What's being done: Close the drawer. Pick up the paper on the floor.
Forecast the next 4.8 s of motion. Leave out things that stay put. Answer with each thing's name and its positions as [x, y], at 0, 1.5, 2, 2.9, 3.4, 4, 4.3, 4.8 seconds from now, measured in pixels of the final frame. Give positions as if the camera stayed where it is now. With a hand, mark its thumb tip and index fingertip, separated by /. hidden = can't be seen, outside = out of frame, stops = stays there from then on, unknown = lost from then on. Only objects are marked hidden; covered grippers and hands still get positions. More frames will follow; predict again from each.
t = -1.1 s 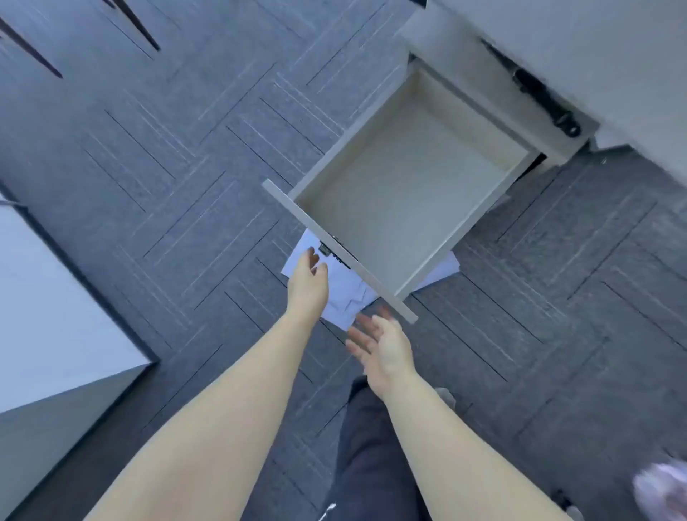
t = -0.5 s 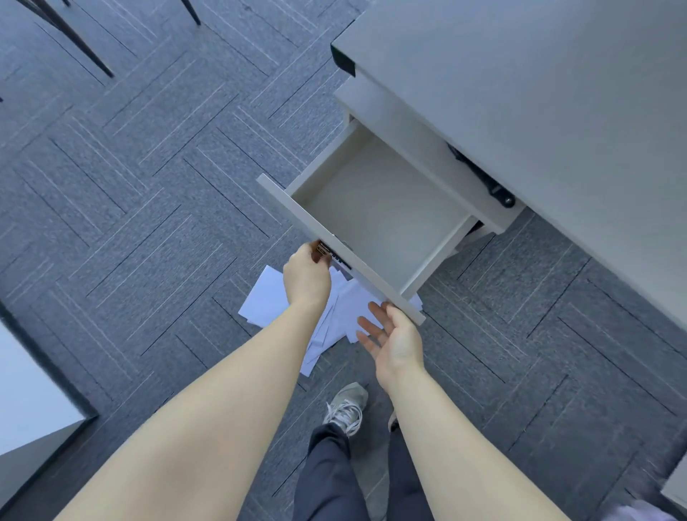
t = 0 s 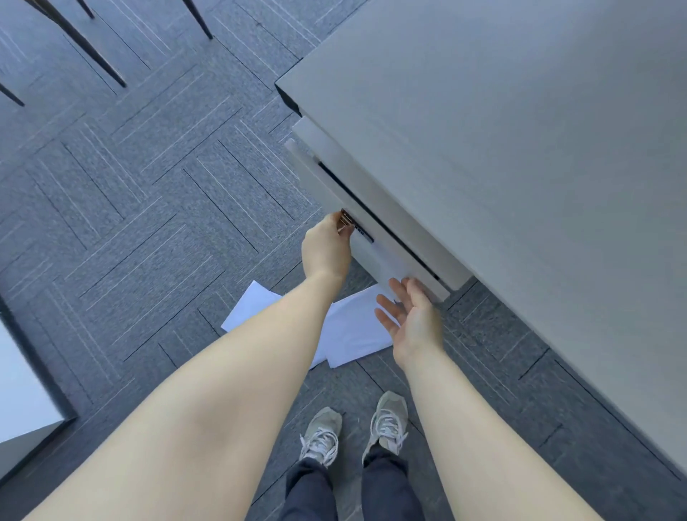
grey drawer with combination lock: [365, 223] hidden hidden hidden hidden hidden [356, 246] hidden
stack of white paper sheets: [335, 324] [335, 324] [323, 327] [330, 333] [322, 332] [311, 308] [292, 251] outside
left hand: [347, 226]/[347, 219] [263, 326]/[272, 315] [291, 321]/[293, 296] [294, 320]/[293, 316] [291, 329]/[288, 326] [265, 333]/[266, 326] [205, 313]/[201, 309] unknown
right hand: [409, 280]/[398, 280] [301, 362]/[304, 364] [319, 334]/[319, 333] [345, 348]/[359, 348] [327, 351]/[328, 351] [307, 339]/[316, 332] [267, 317]/[270, 308] unknown

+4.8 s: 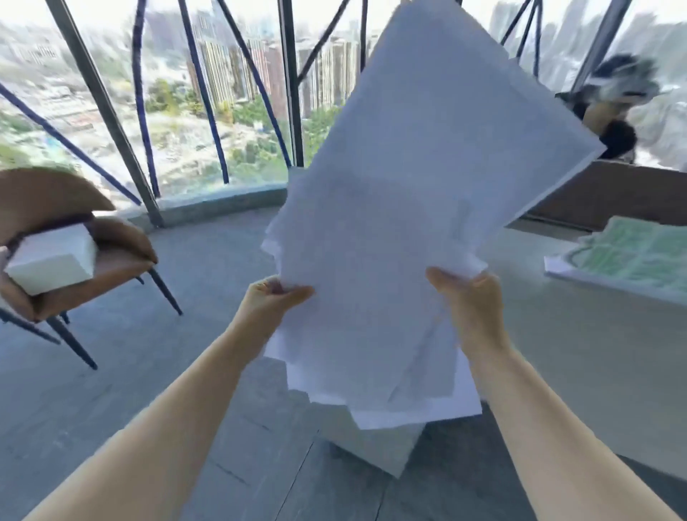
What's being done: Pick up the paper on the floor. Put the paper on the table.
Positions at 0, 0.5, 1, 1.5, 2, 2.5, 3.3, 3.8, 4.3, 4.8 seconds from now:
stack of white paper sheets: [392, 226] [541, 200] [540, 201] [528, 215] [552, 197] [523, 234] [489, 255] [485, 257] [418, 247] [413, 255]
left hand: [314, 294]/[315, 289] [465, 177]/[474, 180] [498, 213]/[492, 205] [500, 229]/[492, 226] [507, 217]/[500, 212] [482, 233]/[477, 232] [449, 245]/[444, 237] [450, 263]/[452, 258] [388, 234]/[381, 237] [382, 243]/[371, 241]
right hand: [426, 270]/[426, 268] [590, 202]/[591, 193] [589, 197]/[583, 199] [564, 230]/[567, 220] [582, 215]/[584, 203] [570, 220]/[599, 193] [536, 272]/[543, 274] [525, 275]/[522, 268] [451, 252]/[446, 253] [444, 257]/[452, 261]

